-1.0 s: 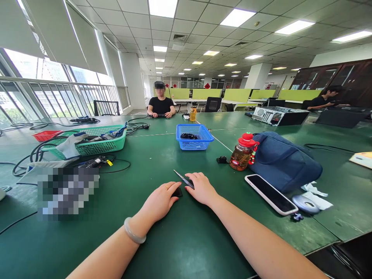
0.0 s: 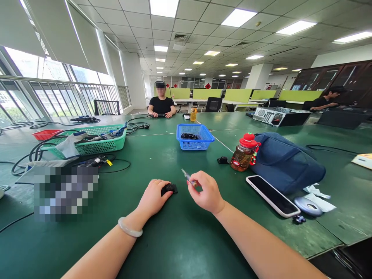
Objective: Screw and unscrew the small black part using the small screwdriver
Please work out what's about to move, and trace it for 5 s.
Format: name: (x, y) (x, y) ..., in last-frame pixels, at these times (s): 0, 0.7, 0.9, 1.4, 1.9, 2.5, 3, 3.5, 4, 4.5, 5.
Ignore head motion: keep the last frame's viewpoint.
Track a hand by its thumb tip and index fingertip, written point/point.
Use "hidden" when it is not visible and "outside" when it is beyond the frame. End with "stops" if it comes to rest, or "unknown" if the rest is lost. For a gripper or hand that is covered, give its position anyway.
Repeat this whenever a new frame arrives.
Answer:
small screwdriver: (189, 179) (176, 202) (176, 202) (173, 204) (176, 200) (169, 202) (173, 201) stops
black plastic mount base: (169, 189) (168, 189) (168, 189) (167, 188) (166, 188) (162, 186) stops
right hand: (192, 181)/(189, 183) (179, 216)/(180, 220) (178, 217)/(179, 220) (174, 220)/(175, 222) (170, 212)/(180, 212) (158, 224)/(171, 220) (165, 215)/(175, 215) (165, 219)/(176, 218) (167, 210)/(175, 211) (166, 216)/(173, 211) (167, 215)/(174, 212)

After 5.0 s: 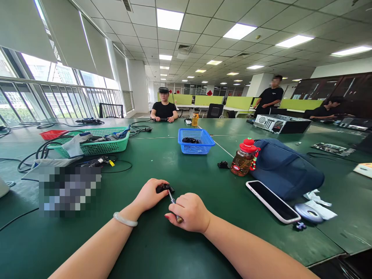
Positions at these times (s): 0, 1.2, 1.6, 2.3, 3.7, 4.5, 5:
right hand: (167, 214)/(174, 212) (169, 212)/(176, 215) (168, 213)/(174, 215) (169, 213)/(175, 215) (177, 208)/(174, 207) (172, 210)/(173, 211) (176, 200)/(175, 203)

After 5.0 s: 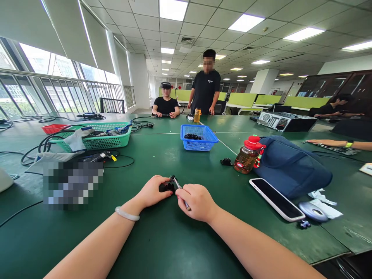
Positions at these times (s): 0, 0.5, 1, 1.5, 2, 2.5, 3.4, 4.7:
small screwdriver: (181, 193) (192, 183) (195, 181) (196, 179) (196, 179) (191, 182) (186, 184) (187, 183)
black plastic mount base: (166, 187) (167, 189) (143, 175) (120, 177) (117, 177) hidden hidden (118, 173)
left hand: (171, 192)/(172, 183) (170, 194)/(174, 185) (145, 177)/(143, 173) (120, 178)/(116, 170) (111, 178)/(113, 170) (126, 173)/(127, 169) (123, 173)/(130, 167) (114, 178)/(114, 168)
right hand: (180, 195)/(179, 198) (191, 181)/(188, 187) (193, 177)/(191, 185) (194, 176)/(192, 183) (193, 176)/(192, 184) (189, 182)/(186, 185) (181, 194)/(182, 187) (183, 191)/(183, 186)

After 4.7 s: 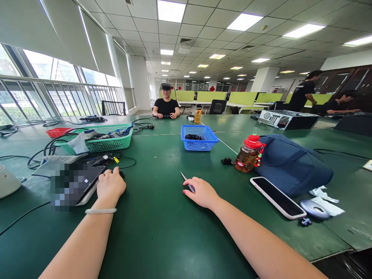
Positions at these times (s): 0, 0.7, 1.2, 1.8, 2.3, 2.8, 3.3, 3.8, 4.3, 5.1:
left hand: (117, 179)/(117, 170) (114, 168)/(115, 168) (116, 165)/(118, 164) (119, 168)/(119, 163) (116, 168)/(117, 162) (121, 170)/(119, 166) (120, 170)/(119, 166) (121, 171)/(121, 166) (122, 171)/(121, 167) (117, 177)/(118, 165)

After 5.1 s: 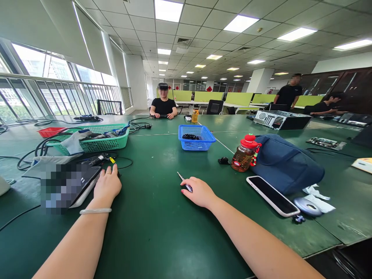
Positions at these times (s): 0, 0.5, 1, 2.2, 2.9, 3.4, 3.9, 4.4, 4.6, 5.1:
left hand: (113, 178)/(113, 166) (105, 189)/(108, 184) (106, 190)/(109, 188) (114, 173)/(113, 164) (116, 175)/(110, 162) (122, 173)/(116, 167) (121, 174)/(119, 165) (119, 178)/(123, 169) (118, 179)/(123, 170) (122, 174)/(121, 168)

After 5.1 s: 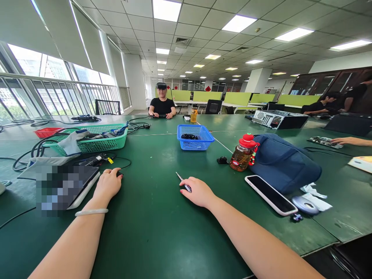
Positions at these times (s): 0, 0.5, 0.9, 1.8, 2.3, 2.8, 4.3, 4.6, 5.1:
black plastic mount base: (119, 174) (116, 176) (116, 176) (116, 175) (116, 175) (118, 176) (116, 178) (117, 179) (134, 180)
left hand: (120, 174)/(119, 169) (121, 175)/(119, 171) (120, 175)/(120, 170) (118, 173)/(117, 170) (120, 174)/(118, 170) (119, 177)/(118, 171) (119, 179)/(118, 173) (120, 183)/(118, 175) (137, 184)/(134, 173)

